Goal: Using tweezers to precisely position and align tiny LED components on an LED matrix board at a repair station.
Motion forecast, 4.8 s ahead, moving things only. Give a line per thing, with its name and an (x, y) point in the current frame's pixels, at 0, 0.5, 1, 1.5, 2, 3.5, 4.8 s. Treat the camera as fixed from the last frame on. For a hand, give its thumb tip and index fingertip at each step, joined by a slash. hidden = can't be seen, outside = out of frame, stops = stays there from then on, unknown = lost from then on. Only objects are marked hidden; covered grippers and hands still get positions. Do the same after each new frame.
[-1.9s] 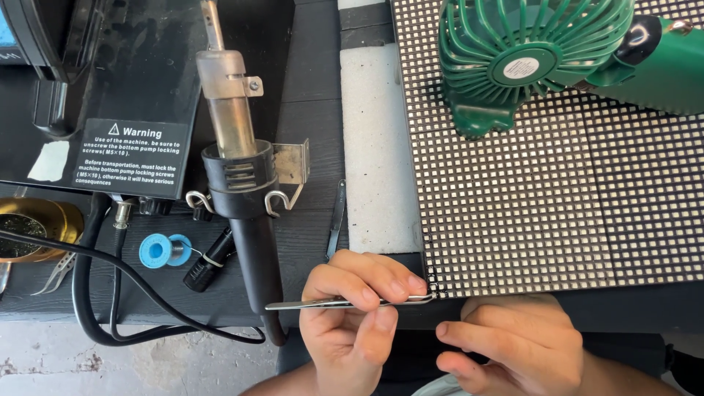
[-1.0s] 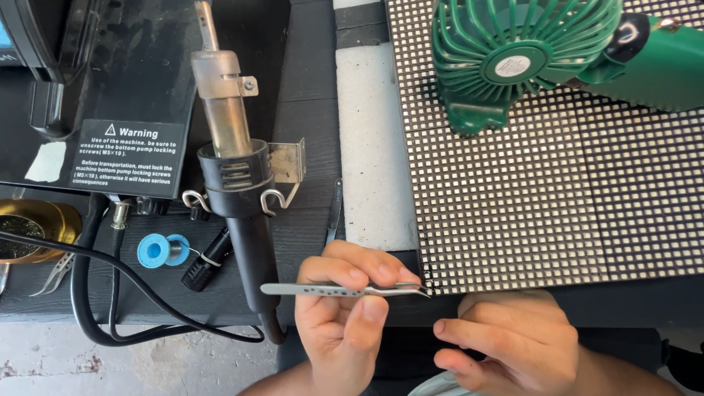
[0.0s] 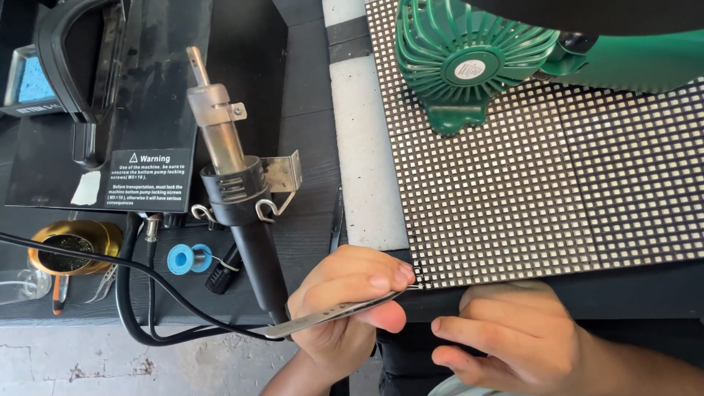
silver curved-tip tweezers: (341, 310) (343, 311) (341, 321) (343, 324) (342, 313) (353, 323) (311, 356)
left hand: (398, 319)/(381, 285) (399, 316)/(384, 286) (399, 320)/(380, 298) (396, 325)/(381, 295) (395, 317)/(383, 284) (409, 326)/(391, 305) (337, 352)/(335, 321)

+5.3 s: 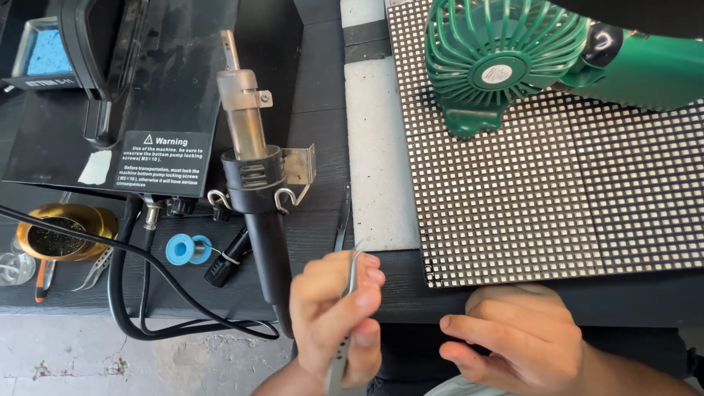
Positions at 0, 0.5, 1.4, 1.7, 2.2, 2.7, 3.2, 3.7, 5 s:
silver curved-tip tweezers: (347, 328) (343, 288) (344, 288) (344, 288) (346, 288) (345, 289) (337, 292) (433, 357) (351, 321)
left hand: (362, 334)/(379, 297) (363, 287)/(368, 279) (373, 283)/(381, 281) (373, 285)/(381, 283) (375, 284)/(383, 283) (375, 286)/(383, 284) (366, 288)/(375, 290) (446, 355)/(433, 360) (384, 327)/(389, 310)
right hand: (446, 349)/(446, 324) (440, 342)/(440, 318) (445, 341)/(439, 297) (444, 340)/(438, 297) (444, 342)/(438, 301) (443, 340)/(437, 302) (445, 339)/(437, 305) (450, 339)/(438, 308) (436, 350)/(449, 328)

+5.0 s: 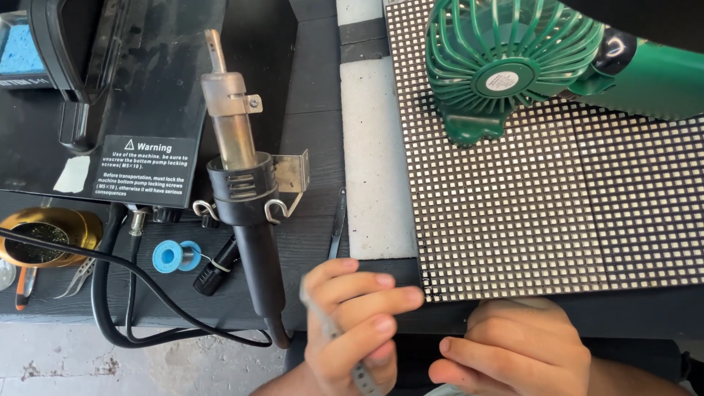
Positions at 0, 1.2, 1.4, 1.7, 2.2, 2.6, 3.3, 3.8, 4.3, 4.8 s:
silver curved-tip tweezers: (340, 343) (327, 324) (329, 325) (339, 335) (337, 336) (306, 333) (338, 357) (454, 383) (360, 376) (350, 296)
left hand: (375, 350)/(380, 331) (394, 315)/(358, 315) (388, 313)/(360, 315) (397, 318)/(375, 324) (391, 314)/(374, 323) (387, 308)/(341, 325) (359, 384)/(342, 346) (431, 393)/(452, 387) (413, 377)/(434, 377) (387, 288)/(370, 285)
right hand: (430, 369)/(443, 345) (438, 371)/(442, 345) (437, 371)/(441, 344) (438, 373)/(440, 345) (440, 374)/(439, 344) (436, 375)/(436, 345) (443, 380)/(443, 344) (474, 374)/(462, 347) (466, 374)/(465, 360) (449, 361)/(446, 347)

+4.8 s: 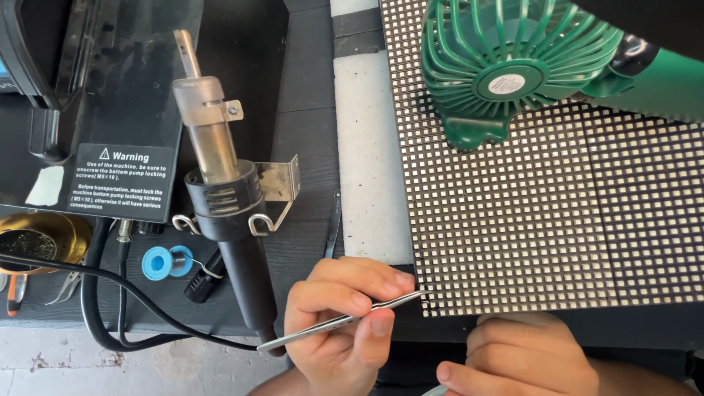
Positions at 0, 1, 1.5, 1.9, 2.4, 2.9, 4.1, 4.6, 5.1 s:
silver curved-tip tweezers: (341, 320) (340, 311) (340, 309) (341, 309) (336, 314) outside (307, 355) (302, 353) (312, 344)
left hand: (380, 311)/(362, 307) (381, 300)/(364, 301) (381, 300)/(364, 298) (381, 299)/(364, 299) (374, 307)/(358, 307) outside (338, 343)/(329, 331) (332, 339)/(323, 327) (350, 330)/(337, 326)
right hand: (448, 381)/(445, 366) (451, 377)/(446, 365) (448, 380)/(445, 366) (449, 383)/(445, 367) (449, 388)/(447, 366) outside outside outside outside

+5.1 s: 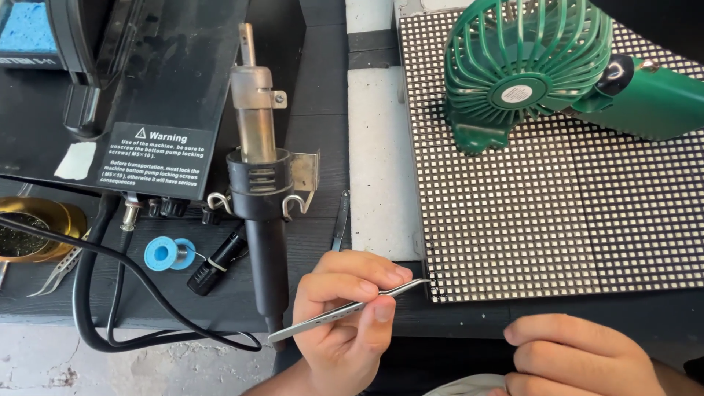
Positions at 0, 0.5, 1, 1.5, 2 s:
silver curved-tip tweezers: (348, 310) (353, 299) (354, 298) (369, 348) (462, 371)
left hand: (383, 298)/(371, 294) (390, 286)/(377, 284) (390, 284)/(378, 284) (412, 354)/(396, 345) (434, 382)/(444, 374)
right hand: (489, 374)/(525, 392) (501, 372)/(516, 371) (525, 373)/(517, 380) (502, 381)/(509, 380) (470, 360)/(464, 337)

